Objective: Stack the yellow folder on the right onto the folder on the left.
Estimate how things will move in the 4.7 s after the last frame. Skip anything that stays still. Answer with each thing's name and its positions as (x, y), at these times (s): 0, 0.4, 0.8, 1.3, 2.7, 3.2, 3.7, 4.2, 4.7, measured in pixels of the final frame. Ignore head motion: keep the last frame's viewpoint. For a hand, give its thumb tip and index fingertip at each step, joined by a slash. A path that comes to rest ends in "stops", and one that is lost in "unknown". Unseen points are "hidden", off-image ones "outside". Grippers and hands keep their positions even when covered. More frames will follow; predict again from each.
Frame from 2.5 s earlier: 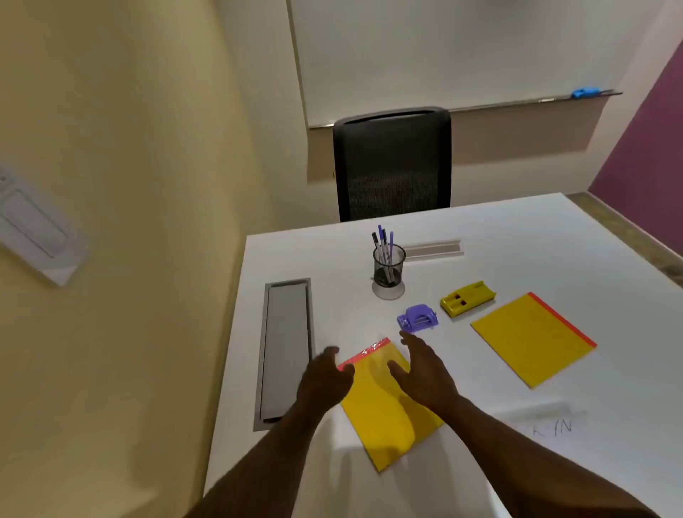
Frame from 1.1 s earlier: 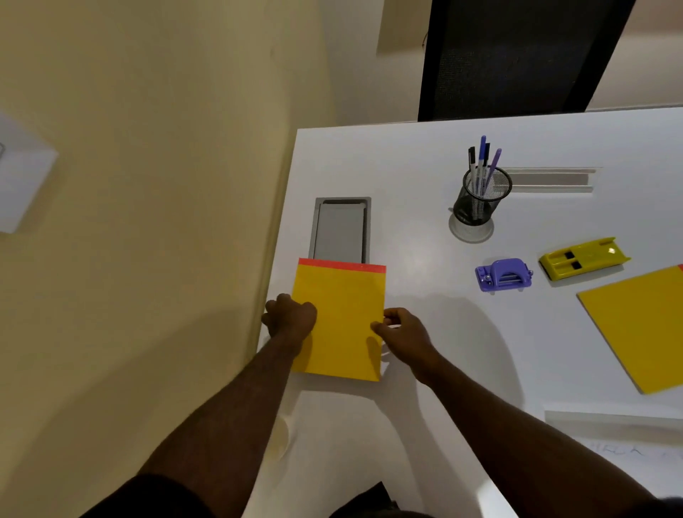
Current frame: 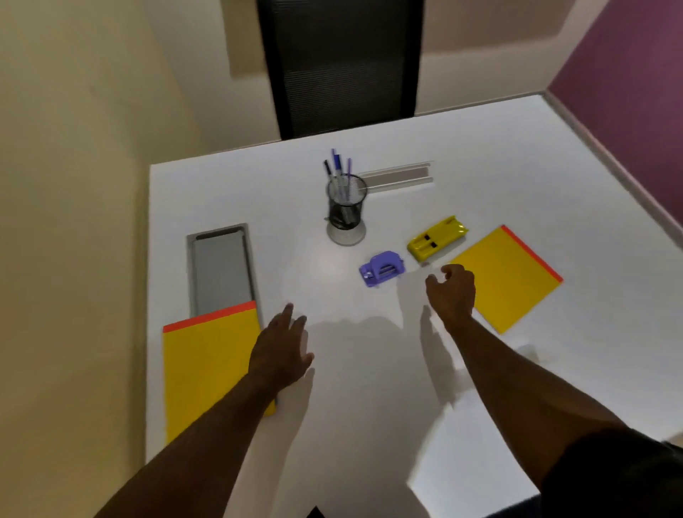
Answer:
yellow folder with red strip: (505, 277) (498, 276) (500, 271) (509, 267) (219, 362) (217, 370) (216, 369) (215, 369) (211, 371)
left hand: (316, 352)/(302, 311) (338, 362)/(328, 303) (338, 360)/(328, 303) (338, 359)/(327, 306) (183, 369)/(167, 370) (182, 374)/(179, 379) (181, 374)/(157, 372) (184, 373)/(163, 375) (185, 377)/(168, 386)
right hand: (436, 281)/(452, 276) (508, 285)/(546, 301) (508, 279)/(514, 299) (532, 288)/(535, 290) (239, 355)/(258, 338) (240, 365)/(259, 348) (237, 368)/(259, 339) stops

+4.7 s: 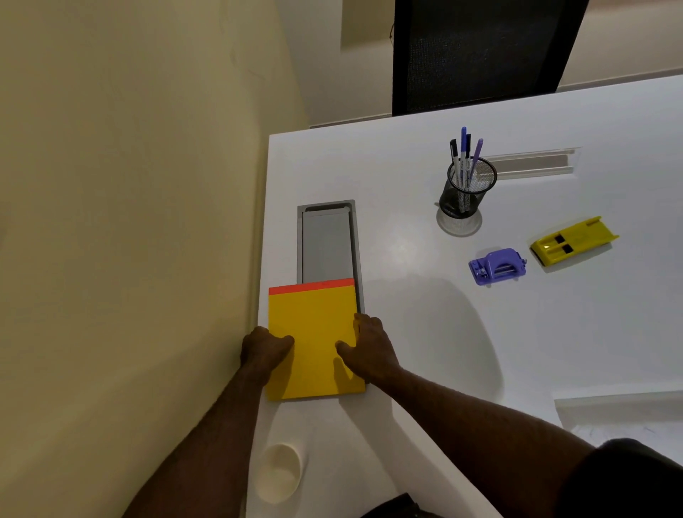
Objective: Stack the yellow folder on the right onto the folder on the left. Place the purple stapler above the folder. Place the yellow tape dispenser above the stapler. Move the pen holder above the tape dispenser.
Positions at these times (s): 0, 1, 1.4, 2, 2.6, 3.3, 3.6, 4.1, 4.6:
purple stapler: (497, 266) (424, 244) (297, 256) (301, 265) stops
yellow tape dispenser: (573, 241) (573, 241) (573, 241) (573, 241) (578, 233) (445, 263) (337, 222) (294, 231) (301, 231)
left hand: (290, 339)/(274, 343) (329, 338)/(271, 295) (327, 336)/(269, 295) (328, 336)/(270, 294) (383, 327)/(363, 282) (377, 321)/(347, 274) (334, 312)/(319, 294) (326, 313)/(317, 291) (327, 320)/(315, 291)
right hand: (336, 343)/(356, 314) (437, 251)/(436, 244) (304, 260)/(299, 247) (347, 257)/(353, 240) (529, 243)/(555, 229) (429, 282)/(459, 255) (339, 241)/(350, 213) (308, 240)/(304, 207) (425, 241)/(453, 237)

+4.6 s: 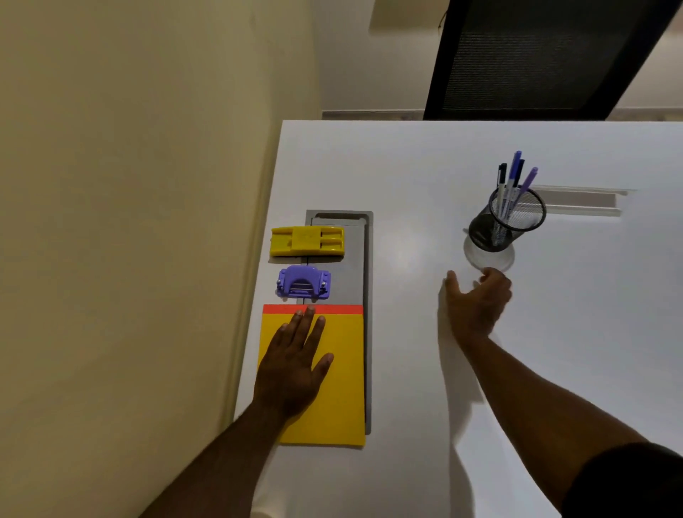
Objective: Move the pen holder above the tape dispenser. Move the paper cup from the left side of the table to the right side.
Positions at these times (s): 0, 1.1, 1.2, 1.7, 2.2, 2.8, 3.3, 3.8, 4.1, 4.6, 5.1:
black mesh pen holder with pens: (506, 219) (386, 182) (348, 175) (307, 176) stops
left hand: (329, 353)/(318, 315) (332, 355)/(319, 316) (332, 356)/(320, 315) (333, 357)/(320, 315) (332, 356)/(321, 316) (220, 500)/(229, 434) outside outside outside unknown
right hand: (450, 274)/(482, 273) (361, 201)/(394, 177) (331, 195)/(361, 168) (298, 199)/(321, 168) (359, 279)/(377, 259) outside outside outside outside unknown

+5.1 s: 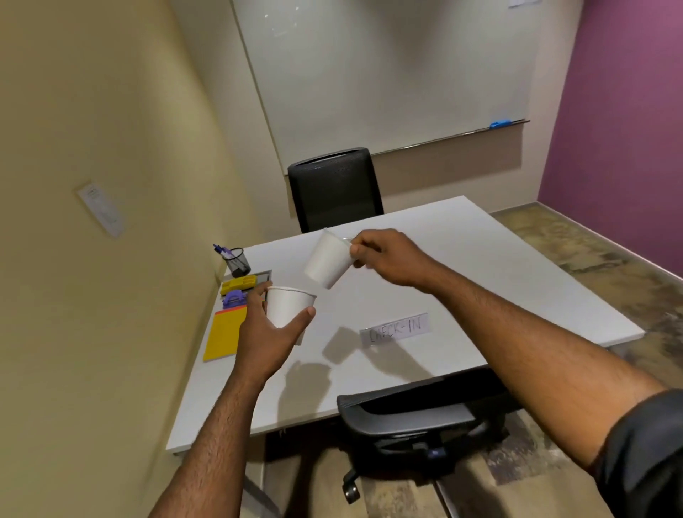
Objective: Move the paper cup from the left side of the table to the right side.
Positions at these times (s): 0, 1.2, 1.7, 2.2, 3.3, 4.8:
white paper cup: (329, 260) (449, 304) stops
white paper cup: (288, 312) (366, 290) (470, 276) outside outside (459, 169)
left hand: (312, 305)/(274, 279) (385, 283)/(343, 268) (495, 268)/(433, 252) outside/(656, 255) outside/(660, 199) (462, 180)/(448, 189)
right hand: (360, 244)/(356, 253) (454, 283)/(454, 285) (518, 265)/(505, 261) outside outside (462, 167)/(458, 169)

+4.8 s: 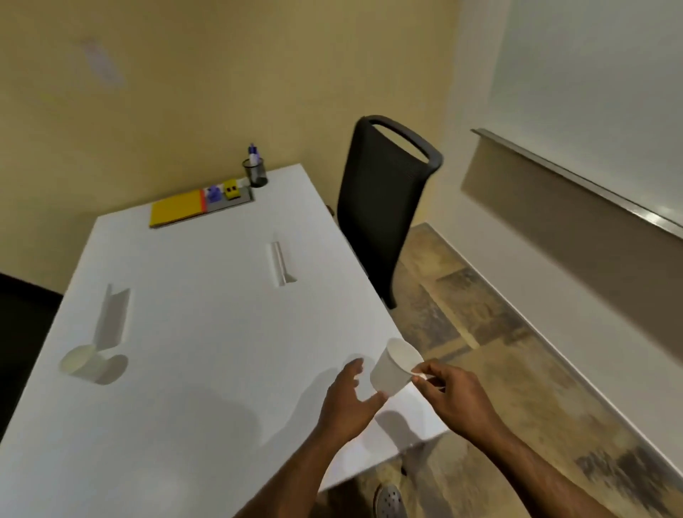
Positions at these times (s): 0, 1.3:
white paper cup: (395, 366) (296, 280)
left hand: (386, 388)/(359, 357) (363, 372)/(330, 368)
right hand: (412, 376)/(409, 368) (309, 284)/(298, 273)

